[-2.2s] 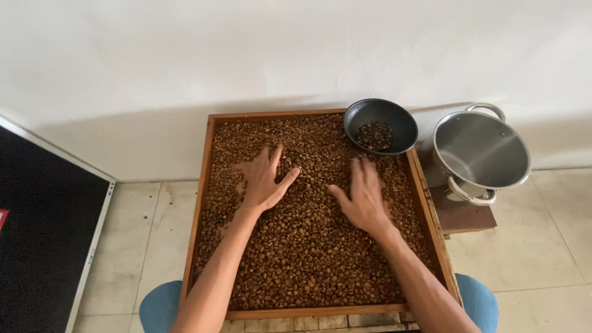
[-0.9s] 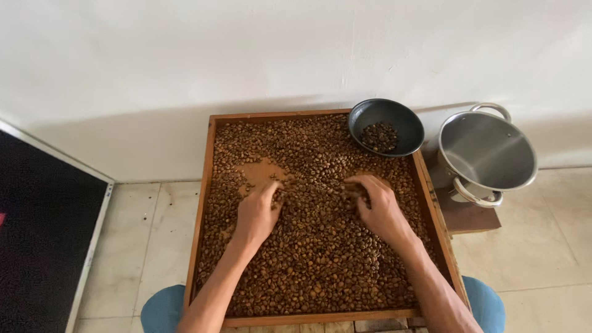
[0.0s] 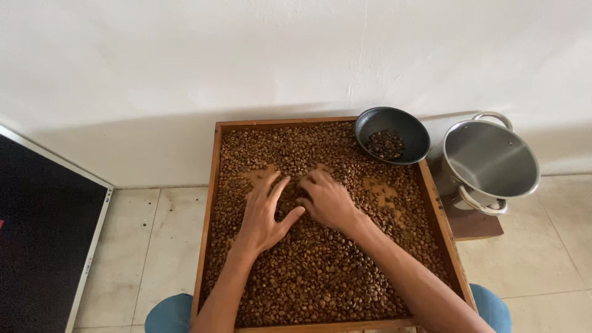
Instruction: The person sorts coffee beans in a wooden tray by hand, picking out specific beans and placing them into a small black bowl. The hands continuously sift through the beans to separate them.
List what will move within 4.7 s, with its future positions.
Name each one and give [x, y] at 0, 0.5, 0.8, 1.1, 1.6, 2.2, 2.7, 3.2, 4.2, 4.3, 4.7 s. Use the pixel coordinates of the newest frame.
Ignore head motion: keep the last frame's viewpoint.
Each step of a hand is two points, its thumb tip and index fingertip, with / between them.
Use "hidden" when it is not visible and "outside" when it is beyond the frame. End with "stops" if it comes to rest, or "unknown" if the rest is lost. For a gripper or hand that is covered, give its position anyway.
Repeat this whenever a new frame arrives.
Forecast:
left hand: [304, 207]/[291, 177] [312, 216]/[297, 187] [309, 217]/[296, 191] [302, 211]/[294, 197] [300, 211]/[294, 195] [290, 201]/[288, 179] [291, 197]/[275, 170] [293, 197]/[274, 173] [279, 186]/[260, 167] stops
right hand: [303, 202]/[302, 185] [333, 211]/[327, 196] [330, 183]/[327, 171] [301, 178]/[293, 169] [306, 182]/[307, 168] [312, 159]/[310, 150] [286, 203]/[274, 192] [300, 171]/[320, 150] [273, 148]/[269, 142] [280, 137]/[276, 136] [280, 141]/[275, 136]

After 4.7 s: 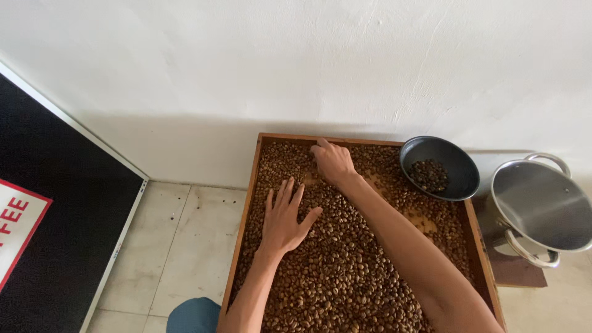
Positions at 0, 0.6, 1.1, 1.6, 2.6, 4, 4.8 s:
pile of roasted coffee beans: [356, 240] [356, 244] [363, 250] [359, 246] [365, 251] stops
left hand: [324, 207]/[304, 186] [327, 209]/[305, 187] [308, 194]/[288, 175] [315, 170]/[289, 148] [371, 297]/[367, 235] [349, 253]/[329, 206] [359, 240]/[381, 205]
right hand: [320, 158]/[315, 152] [339, 181]/[337, 173] [430, 177]/[439, 169] [391, 232]/[394, 205] [377, 289]/[372, 239] [395, 235]/[385, 214] [413, 246]/[406, 229]

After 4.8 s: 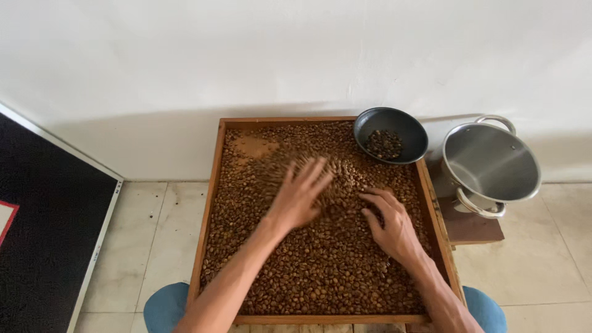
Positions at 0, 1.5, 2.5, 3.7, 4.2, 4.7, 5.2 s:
left hand: [319, 210]/[335, 174] [301, 178]/[301, 144] [284, 218]/[278, 186] [288, 219]/[272, 181] [284, 242]/[279, 196] [290, 242]/[281, 194] [302, 262]/[296, 206]
right hand: [364, 208]/[358, 194] [377, 204]/[357, 203] [313, 229]/[308, 226] [376, 152]/[387, 153] [300, 238]/[295, 233] [334, 195]/[327, 186] [358, 230]/[375, 218]

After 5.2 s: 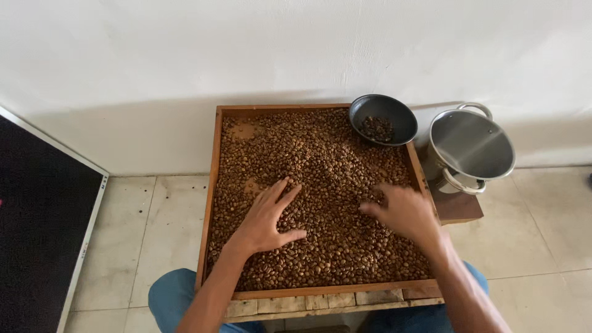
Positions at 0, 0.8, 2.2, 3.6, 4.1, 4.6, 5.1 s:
left hand: [310, 236]/[301, 185] [297, 213]/[289, 192] [298, 206]/[298, 193] [292, 207]/[292, 195] [286, 205]/[293, 194] [284, 204]/[290, 190] [285, 205]/[291, 189]
right hand: [358, 206]/[373, 196] [332, 203]/[326, 192] [339, 224]/[330, 208] [334, 209]/[329, 207] [349, 169]/[348, 162] [367, 192]/[369, 180] [317, 199]/[327, 173]

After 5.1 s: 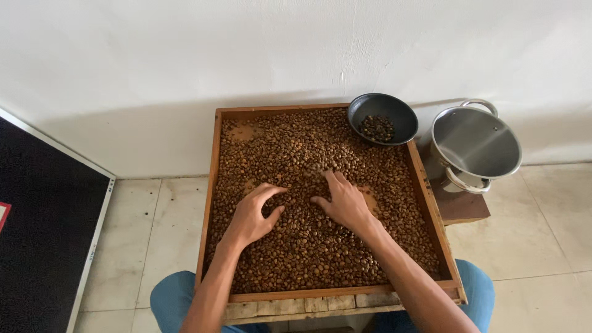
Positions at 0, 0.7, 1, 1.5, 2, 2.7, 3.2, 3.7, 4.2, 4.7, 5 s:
left hand: [282, 207]/[288, 191] [280, 208]/[285, 193] [281, 208]/[286, 191] [279, 205]/[285, 190] [278, 205]/[284, 191] [348, 270]/[360, 237] [328, 232]/[321, 205] [323, 228]/[318, 205] [319, 225]/[316, 205] [313, 220]/[317, 204] [311, 218]/[316, 205]
right hand: [315, 200]/[325, 174] [334, 193]/[326, 185] [324, 203]/[320, 185] [311, 214]/[310, 209] [342, 209]/[334, 194] [376, 184]/[372, 178] [354, 202]/[349, 198] [346, 193]/[341, 189] [344, 204]/[342, 191] [364, 156]/[367, 146] [374, 159]/[371, 149]

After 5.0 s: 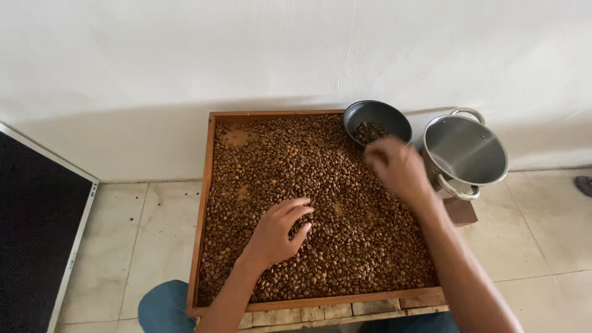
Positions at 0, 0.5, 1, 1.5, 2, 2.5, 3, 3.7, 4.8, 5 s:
left hand: [309, 224]/[313, 210] [307, 220]/[311, 209] [307, 220]/[311, 209] [306, 221]/[309, 210] [306, 221]/[309, 210] [307, 221]/[310, 211] [307, 220]/[310, 210] [305, 219]/[308, 208] [284, 199]/[280, 197] [288, 206]/[281, 198]
right hand: [370, 163]/[367, 154] [352, 197]/[351, 191] [350, 197]/[349, 189] [349, 203]/[346, 194] [348, 197]/[348, 193] [347, 203]/[344, 194] [343, 205]/[343, 198] [357, 168]/[351, 169] [299, 223]/[296, 199] [334, 206]/[322, 190]

